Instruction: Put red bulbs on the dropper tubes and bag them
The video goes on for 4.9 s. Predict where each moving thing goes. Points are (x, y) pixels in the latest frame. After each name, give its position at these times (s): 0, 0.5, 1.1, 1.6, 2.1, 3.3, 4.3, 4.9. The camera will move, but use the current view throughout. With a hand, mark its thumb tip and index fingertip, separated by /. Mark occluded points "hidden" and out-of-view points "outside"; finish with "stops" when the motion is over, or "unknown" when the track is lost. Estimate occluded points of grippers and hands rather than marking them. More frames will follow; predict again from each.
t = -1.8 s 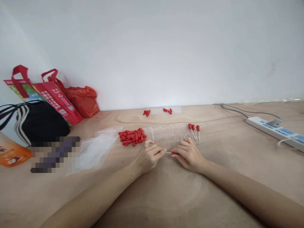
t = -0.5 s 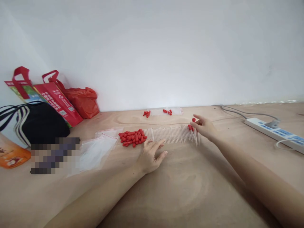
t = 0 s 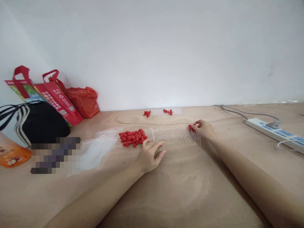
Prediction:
red rubber bulb: hidden hidden hidden hidden (143, 137) (165, 149) (166, 150) (167, 156)
clear glass dropper tube: hidden hidden hidden hidden (190, 135) (177, 148) (173, 150) (172, 155)
left hand: (164, 152)/(165, 145) (164, 152)/(165, 148) (160, 147)/(160, 145) (144, 137)/(140, 135) (146, 136)/(147, 137) (161, 153)/(163, 150) (166, 152)/(168, 150) (168, 156)/(169, 158)
right hand: (193, 125)/(195, 124) (193, 132)/(197, 127) (193, 130)/(195, 128) (189, 131)/(192, 135) (190, 131)/(193, 134) (186, 149)/(177, 147) (179, 151)/(177, 153) (178, 154)/(174, 154)

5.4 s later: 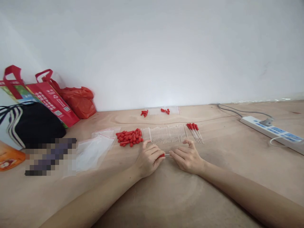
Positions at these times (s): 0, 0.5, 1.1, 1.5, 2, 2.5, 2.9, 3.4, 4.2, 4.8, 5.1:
red rubber bulb: (162, 155) (160, 156) (161, 155) (182, 125) (184, 125) stops
clear glass dropper tube: (168, 155) (167, 155) (167, 155) (186, 130) (188, 132) (188, 132) stops
red rubber bulb: hidden hidden hidden hidden hidden hidden hidden (137, 134) (160, 151) (160, 149) (161, 154)
clear glass dropper tube: hidden hidden hidden hidden hidden hidden (181, 135) (171, 149) (169, 148) (167, 150) (167, 153)
left hand: (164, 156)/(165, 157) (164, 156)/(163, 158) (166, 157)/(164, 158) (160, 153)/(159, 137) (159, 153)/(161, 145) (142, 138)/(139, 136) (144, 138)/(137, 139) (141, 138)/(137, 141) (160, 150)/(161, 151) (160, 149)/(162, 151) (162, 153)/(162, 155)
right hand: (175, 154)/(171, 156) (171, 155)/(171, 156) (171, 154)/(169, 153) (188, 132)/(188, 129) (189, 129)/(189, 131) (189, 131)/(188, 133) (181, 136)/(183, 137) (176, 150)/(177, 150) (174, 148)/(173, 149) (172, 151)/(168, 152) (173, 152)/(169, 154)

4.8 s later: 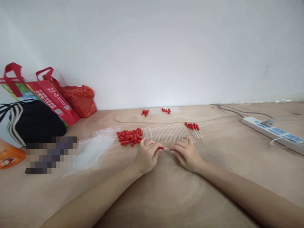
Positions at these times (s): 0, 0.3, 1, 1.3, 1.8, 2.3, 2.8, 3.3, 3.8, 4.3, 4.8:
red rubber bulb: (161, 149) (162, 153) (162, 155) (162, 156) (163, 154) (192, 121) (193, 124) hidden hidden hidden (193, 124)
clear glass dropper tube: (168, 149) (168, 153) (169, 154) (169, 156) (167, 154) (196, 129) (197, 131) hidden hidden hidden hidden
red rubber bulb: hidden hidden hidden hidden hidden hidden hidden hidden (141, 139) (148, 141) (160, 152)
clear glass dropper tube: hidden hidden hidden hidden hidden hidden hidden hidden (184, 132) (180, 126) (174, 147)
left hand: (161, 148)/(163, 151) (163, 153)/(163, 154) (165, 155)/(164, 156) (165, 157)/(164, 158) (164, 153)/(165, 155) (161, 152)/(162, 145) (160, 152)/(161, 150) (153, 144)/(152, 142) (142, 140)/(143, 139) (148, 143)/(150, 142) (160, 157)/(163, 146)
right hand: (173, 151)/(169, 151) (174, 152)/(170, 153) (174, 154)/(170, 155) (172, 156)/(169, 158) (170, 154)/(170, 155) (194, 127)/(195, 128) (195, 129)/(197, 130) (186, 128)/(187, 132) (186, 130)/(186, 130) (182, 129)/(182, 131) (180, 149)/(176, 149)

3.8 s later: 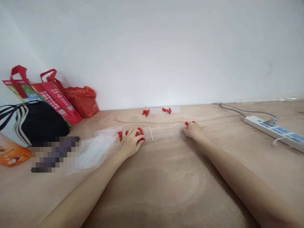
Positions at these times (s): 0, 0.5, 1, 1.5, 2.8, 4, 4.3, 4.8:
red rubber bulb: (142, 139) (148, 140) (160, 151) (162, 147) (165, 155) (185, 124) stops
clear glass dropper tube: (184, 131) (180, 125) (174, 146) (171, 147) (171, 155) (189, 130) stops
left hand: (143, 139)/(144, 139) (148, 142)/(150, 141) (160, 156)/(163, 145) (162, 148)/(165, 148) (167, 156)/(167, 157) (164, 162)/(169, 152) (165, 162)/(170, 152) (152, 142)/(150, 141)
right hand: (187, 129)/(187, 129) (182, 129)/(182, 131) (180, 149)/(176, 148) (180, 149)/(175, 149) (176, 155)/(173, 157) (187, 128)/(188, 129) (187, 127)/(187, 130) (185, 129)/(185, 130)

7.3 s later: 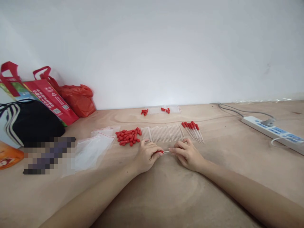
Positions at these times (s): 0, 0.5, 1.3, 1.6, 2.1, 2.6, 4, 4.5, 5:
red rubber bulb: (161, 152) (161, 154) (159, 156) (159, 152) (183, 121) (183, 124) stops
clear glass dropper tube: (168, 152) (167, 154) (167, 156) (165, 153) (187, 127) (186, 130) hidden (188, 133) (188, 133)
red rubber bulb: hidden hidden hidden hidden hidden hidden (145, 137) (161, 155) (162, 151)
clear glass dropper tube: hidden hidden hidden hidden hidden hidden (183, 133) (172, 151) (171, 151)
left hand: (162, 152)/(163, 155) (164, 155)/(163, 157) (164, 156)/(163, 158) (163, 154)/(162, 155) (157, 149)/(158, 139) (157, 149)/(158, 144) (146, 138)/(147, 139) (158, 159)/(161, 155) (162, 152)/(163, 152)
right hand: (176, 152)/(169, 152) (177, 153)/(169, 153) (170, 155)/(168, 159) (169, 154)/(167, 155) (187, 128)/(186, 127) (189, 128)/(188, 130) (184, 131)/(184, 132) (178, 150)/(179, 153) (174, 149)/(176, 151)

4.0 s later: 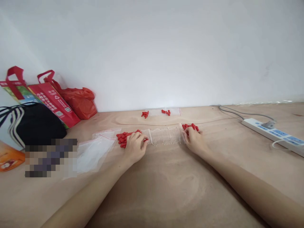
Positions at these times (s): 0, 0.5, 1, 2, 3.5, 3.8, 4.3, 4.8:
red rubber bulb: (145, 139) (162, 157) (162, 153) (162, 154) (179, 128) (187, 125) (188, 126) (190, 125)
clear glass dropper tube: (183, 135) (173, 153) (171, 153) (169, 154) (185, 134) (188, 135) (187, 136) hidden
left hand: (147, 141)/(148, 141) (159, 161)/(161, 158) (163, 154)/(164, 154) (163, 155)/(164, 157) (162, 154)/(162, 143) (161, 155)/(163, 148) (161, 156)/(162, 151) (161, 156)/(162, 153)
right hand: (184, 133)/(185, 134) (179, 152)/(179, 155) (175, 152)/(177, 153) (174, 153)/(173, 156) (181, 141)/(182, 144) (191, 130)/(192, 133) (191, 130)/(192, 129) (187, 133)/(186, 135)

